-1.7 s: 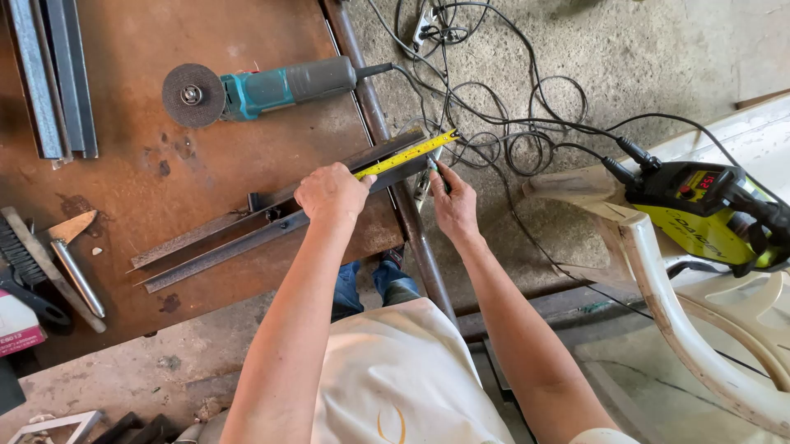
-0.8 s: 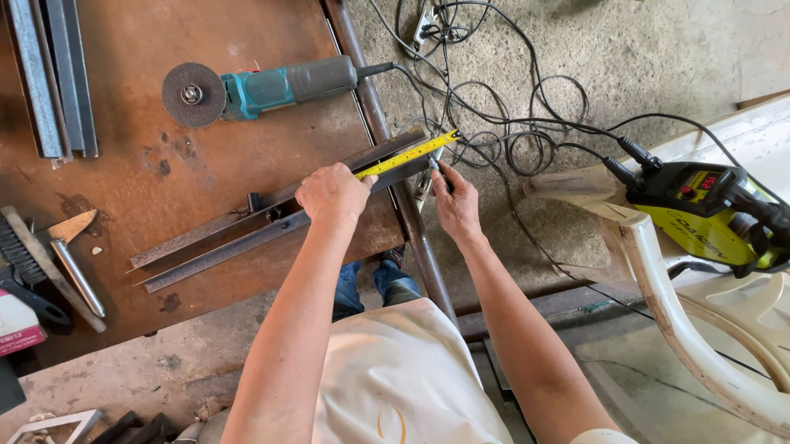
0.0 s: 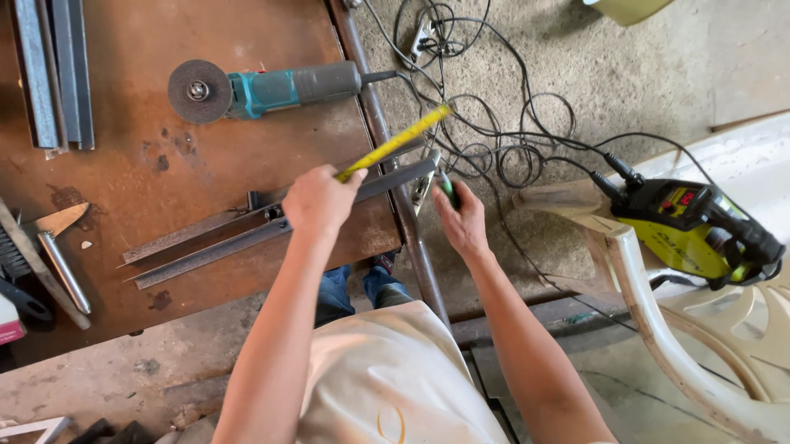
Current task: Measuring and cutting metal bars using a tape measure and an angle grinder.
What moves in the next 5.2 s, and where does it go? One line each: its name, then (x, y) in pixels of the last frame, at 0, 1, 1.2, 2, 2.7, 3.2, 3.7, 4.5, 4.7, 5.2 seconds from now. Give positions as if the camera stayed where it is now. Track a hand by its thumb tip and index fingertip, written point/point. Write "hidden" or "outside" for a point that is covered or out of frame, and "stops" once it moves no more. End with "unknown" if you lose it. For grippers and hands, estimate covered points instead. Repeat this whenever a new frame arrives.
yellow tape measure: (342, 178) (106, 426) (96, 422) (89, 393) (157, 334) (342, 217) (370, 207) stops
green marker: (447, 187) (253, 198) (222, 210) (286, 163) (375, 214) (486, 215) (490, 192) stops
black marker cap: (253, 199) (189, 202) (175, 203) (103, 205) stops
joined pair of angle iron bars: (276, 218) (276, 218) (276, 218) (308, 158) (312, 230) (289, 230) (289, 227) (299, 223) stops
left hand: (365, 175)/(337, 187) (104, 416)/(117, 417) (94, 404)/(110, 403) (87, 377)/(103, 375) (173, 322)/(173, 315) (357, 221)/(346, 214) (380, 212)/(365, 209) (388, 210)/(354, 206) stops
right hand: (435, 191)/(439, 189) (248, 212)/(267, 201) (204, 227)/(231, 193) (237, 164)/(289, 165) (351, 206)/(357, 227) (463, 205)/(461, 205) (467, 187)/(467, 190) stops

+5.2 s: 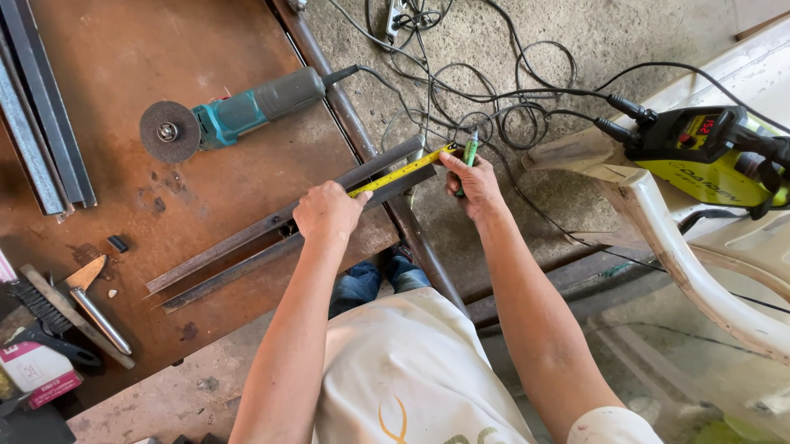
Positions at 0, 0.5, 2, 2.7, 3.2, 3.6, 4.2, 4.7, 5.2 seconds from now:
yellow tape measure: (349, 196) (349, 196) (350, 197) (349, 197) (350, 198) (347, 197) (241, 280) (160, 330) (101, 366)
green marker: (469, 154) (469, 156) (436, 190) (437, 189) (437, 191) (436, 190) (431, 208) (272, 259) (139, 338)
black marker cap: (117, 243) (117, 243) (117, 243) (117, 243) (117, 243) (117, 243) (117, 243) (117, 243) (135, 250)
joined pair of angle iron bars: (289, 226) (288, 226) (287, 228) (287, 228) (285, 229) (284, 229) (265, 252) stops
left hand: (370, 198)/(339, 204) (370, 198)/(338, 204) (369, 199)/(338, 202) (370, 199)/(338, 204) (369, 200)/(338, 205) (367, 200)/(336, 204) (285, 265)/(242, 235) (158, 328)/(138, 332) (159, 242)/(144, 250)
right hand: (445, 155)/(446, 156) (445, 155)/(447, 157) (428, 187)/(434, 173) (429, 186)/(435, 174) (429, 187)/(435, 175) (428, 187)/(435, 173) (434, 200)/(438, 192) (290, 249)/(301, 238) (195, 320)/(194, 298)

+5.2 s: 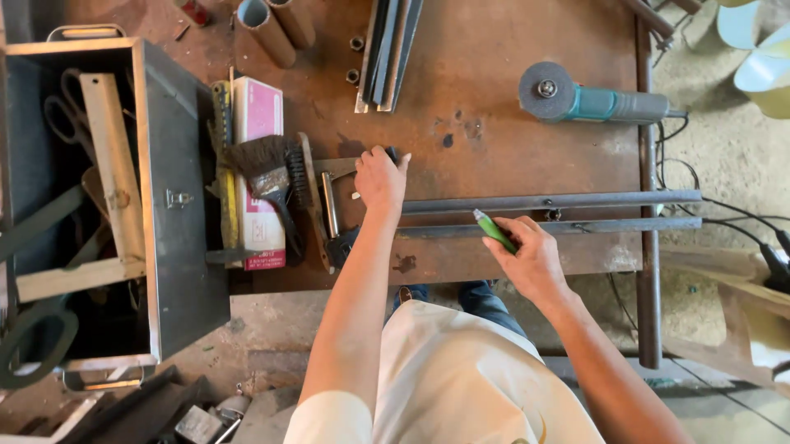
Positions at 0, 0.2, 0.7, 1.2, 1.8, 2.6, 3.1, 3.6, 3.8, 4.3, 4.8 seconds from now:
green marker: (495, 231) (501, 228) (483, 207) (464, 231) (315, 270) (291, 256) stops
black marker cap: (391, 154) (408, 155) (447, 195) (434, 219) (298, 297) (289, 283) (294, 277) stops
teal angle grinder: (594, 104) (594, 104) (594, 104) (594, 104) (594, 104) (594, 104) (557, 100) (638, 132) (769, 201) outside outside
left hand: (407, 158)/(383, 159) (412, 161)/(407, 151) (435, 205)/(447, 186) (422, 182)/(426, 210) (275, 286)/(301, 305) (302, 272)/(284, 275) (334, 288)/(316, 289) (485, 274)/(475, 271) (630, 300)/(605, 266) outside outside/(772, 429)
right hand: (489, 240)/(496, 219) (494, 234)/(500, 217) (476, 212)/(479, 197) (450, 232)/(456, 218) (476, 195)/(435, 206) (671, 166)/(654, 164) (566, 129)/(574, 87) (649, 160)/(663, 124) (737, 232)/outside outside outside

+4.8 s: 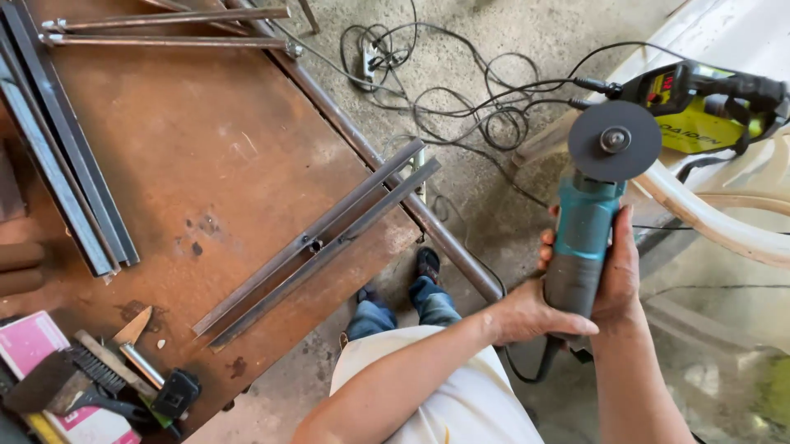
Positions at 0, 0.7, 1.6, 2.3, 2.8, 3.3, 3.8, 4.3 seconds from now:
teal angle grinder: (588, 216) (523, 177) (494, 172) (496, 167) (496, 171) (486, 162) (486, 162) (487, 169)
left hand: (586, 326)/(583, 299) (383, 212)/(369, 206) stops
right hand: (629, 208)/(556, 210) (523, 218)/(555, 197) (496, 208)/(522, 188) (499, 205)/(526, 186) (496, 211)/(525, 189) (488, 200)/(516, 178) (488, 204)/(511, 181) (492, 207)/(514, 188)

